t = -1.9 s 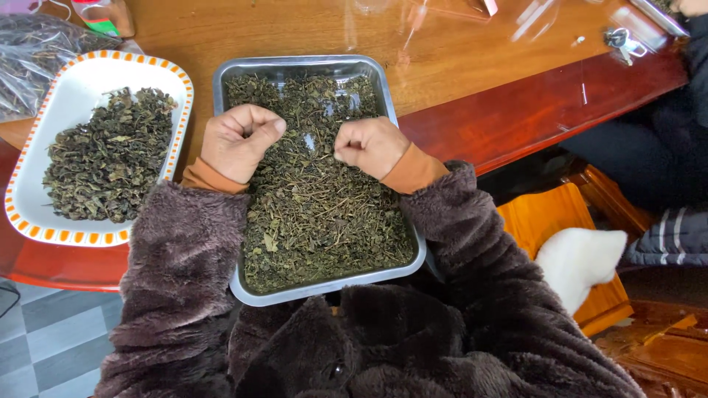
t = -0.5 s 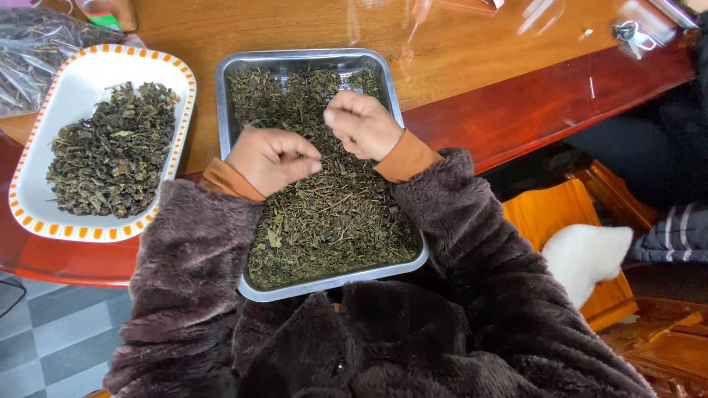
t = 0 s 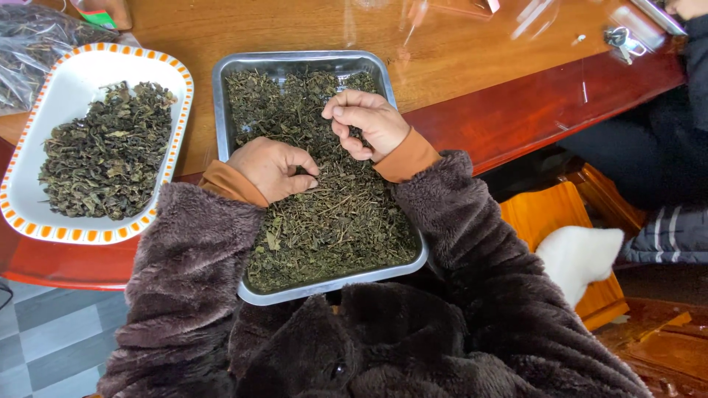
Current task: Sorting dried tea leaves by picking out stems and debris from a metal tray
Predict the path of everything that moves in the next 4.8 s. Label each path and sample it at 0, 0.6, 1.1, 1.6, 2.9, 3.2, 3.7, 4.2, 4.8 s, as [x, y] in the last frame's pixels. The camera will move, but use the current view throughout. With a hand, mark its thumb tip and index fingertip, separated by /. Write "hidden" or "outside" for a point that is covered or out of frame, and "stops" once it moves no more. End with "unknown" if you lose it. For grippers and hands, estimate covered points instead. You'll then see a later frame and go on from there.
handful of dried tea leaves: hidden hidden [207, 124] [215, 126] [248, 141] [280, 154] [296, 169] [138, 110] hidden
small bunch of dried tea leaves: [357, 134] hidden hidden [313, 151] [345, 115] [338, 113] [298, 169] hidden hidden
left hand: [311, 181]/[320, 175] [246, 101]/[250, 105] [192, 83]/[206, 92] [204, 79]/[224, 96] [247, 100]/[271, 116] [280, 108]/[314, 133] [293, 125]/[305, 133] [132, 71]/[150, 79] outside/[22, 69]
right hand: [335, 111]/[329, 112] [301, 158]/[297, 159] [241, 202]/[257, 187] [282, 135]/[282, 144] [341, 60]/[327, 96] [347, 43]/[331, 92] [305, 149]/[274, 152] [357, 151]/[324, 118] [366, 132]/[379, 93]

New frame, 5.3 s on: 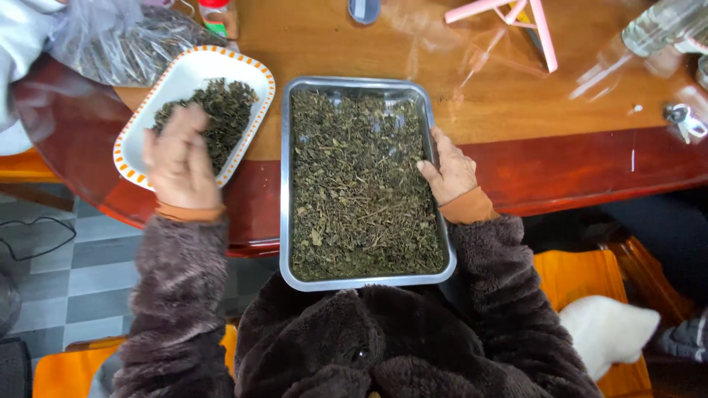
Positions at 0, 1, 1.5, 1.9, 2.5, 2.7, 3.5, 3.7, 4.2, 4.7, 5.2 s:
left hand: [194, 132]/[205, 119] [314, 190]/[330, 176] [317, 138]/[335, 135] [325, 141]/[336, 135] [328, 145]/[335, 138] stops
right hand: [423, 164]/[435, 129] [401, 177]/[385, 172] [355, 162]/[352, 165] [358, 143]/[362, 154] [364, 144]/[370, 152] [398, 141]/[407, 148] [375, 176]/[375, 168] [369, 185]/[370, 169] [372, 188]/[367, 174] [372, 179]/[369, 178] [393, 147]/[390, 153]

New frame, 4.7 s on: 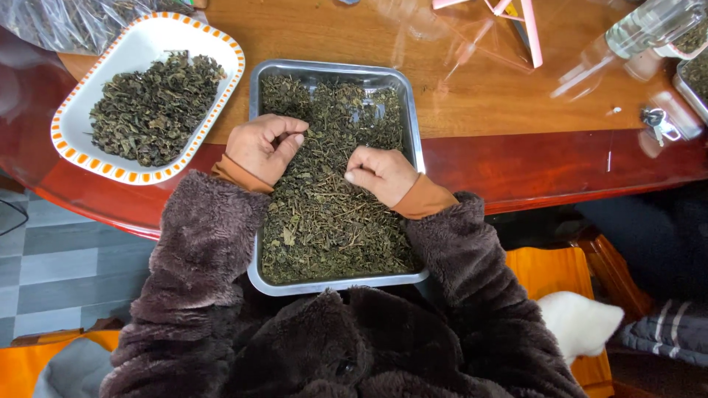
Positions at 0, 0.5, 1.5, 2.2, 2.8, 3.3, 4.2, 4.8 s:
left hand: [300, 134]/[307, 127] [302, 134]/[308, 127] [317, 145]/[322, 138] [330, 174]/[326, 152] [327, 171]/[330, 166] [333, 161]/[337, 153] [331, 158]/[329, 156] [324, 161]/[326, 158]
right hand: [346, 173]/[344, 172] [370, 140]/[367, 146] [380, 130]/[364, 138] [364, 148]/[354, 142] [349, 169]/[346, 165] [372, 135]/[362, 148] [356, 154]/[355, 134] [333, 155]/[327, 151]

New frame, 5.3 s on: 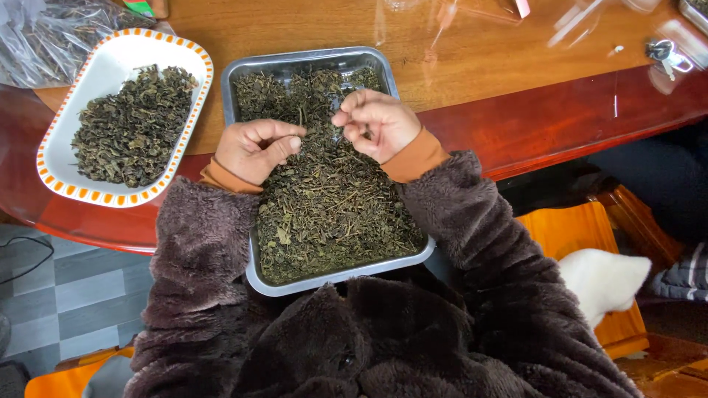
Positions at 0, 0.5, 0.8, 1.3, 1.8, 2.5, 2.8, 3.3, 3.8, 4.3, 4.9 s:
left hand: [299, 140]/[303, 132] [267, 112]/[274, 92] [287, 127]/[291, 124] [289, 144]/[294, 139] [282, 138]/[287, 136] [262, 162]/[271, 162] [285, 172]/[303, 176] [265, 137]/[283, 122] [297, 157]/[302, 152] [270, 137]/[283, 127] [297, 122]/[273, 85]
right hand: [353, 112]/[347, 108] [328, 147]/[335, 164] [332, 125]/[333, 144] [320, 152]/[315, 153] [329, 130]/[329, 140] [341, 105]/[339, 120] [340, 133]/[331, 129] [304, 171]/[292, 162] [338, 142]/[331, 136] [335, 137]/[330, 131] [358, 85]/[348, 84]

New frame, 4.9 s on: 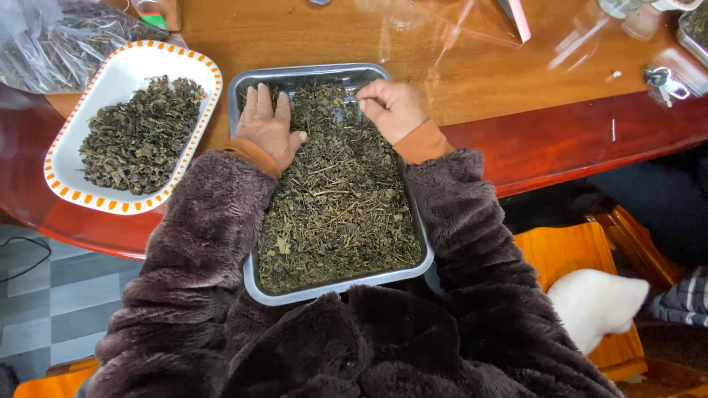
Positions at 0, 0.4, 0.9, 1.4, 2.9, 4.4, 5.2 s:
left hand: [303, 134]/[281, 98] [329, 148]/[320, 119] [286, 106]/[287, 94] [304, 128]/[315, 122] [298, 113]/[303, 105] [272, 103]/[275, 88] [281, 110]/[291, 112]
right hand: [365, 101]/[355, 99] [347, 128]/[341, 115] [330, 101]/[317, 94] [351, 133]/[345, 134] [317, 143]/[314, 132] [337, 118]/[343, 126] [348, 110]/[350, 109]

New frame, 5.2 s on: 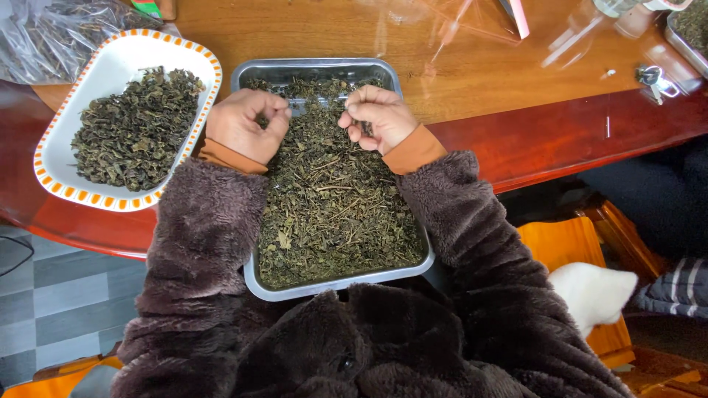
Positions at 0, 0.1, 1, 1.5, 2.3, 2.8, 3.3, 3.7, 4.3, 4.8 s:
left hand: [281, 106]/[291, 108] [291, 115]/[296, 114] [269, 93]/[283, 94] [300, 87]/[303, 82] [299, 95]/[302, 93] [269, 95]/[278, 91] [291, 116]/[298, 117] [310, 141]/[308, 135] [306, 138]/[306, 135] [280, 104]/[277, 105]
right hand: [349, 106]/[351, 105] [350, 110]/[348, 107] [348, 118]/[342, 111] [346, 117]/[343, 115] [341, 125]/[339, 131] [340, 115]/[349, 122] [357, 102]/[358, 116] [364, 100]/[351, 98] [383, 118]/[378, 119] [372, 148]/[365, 146]

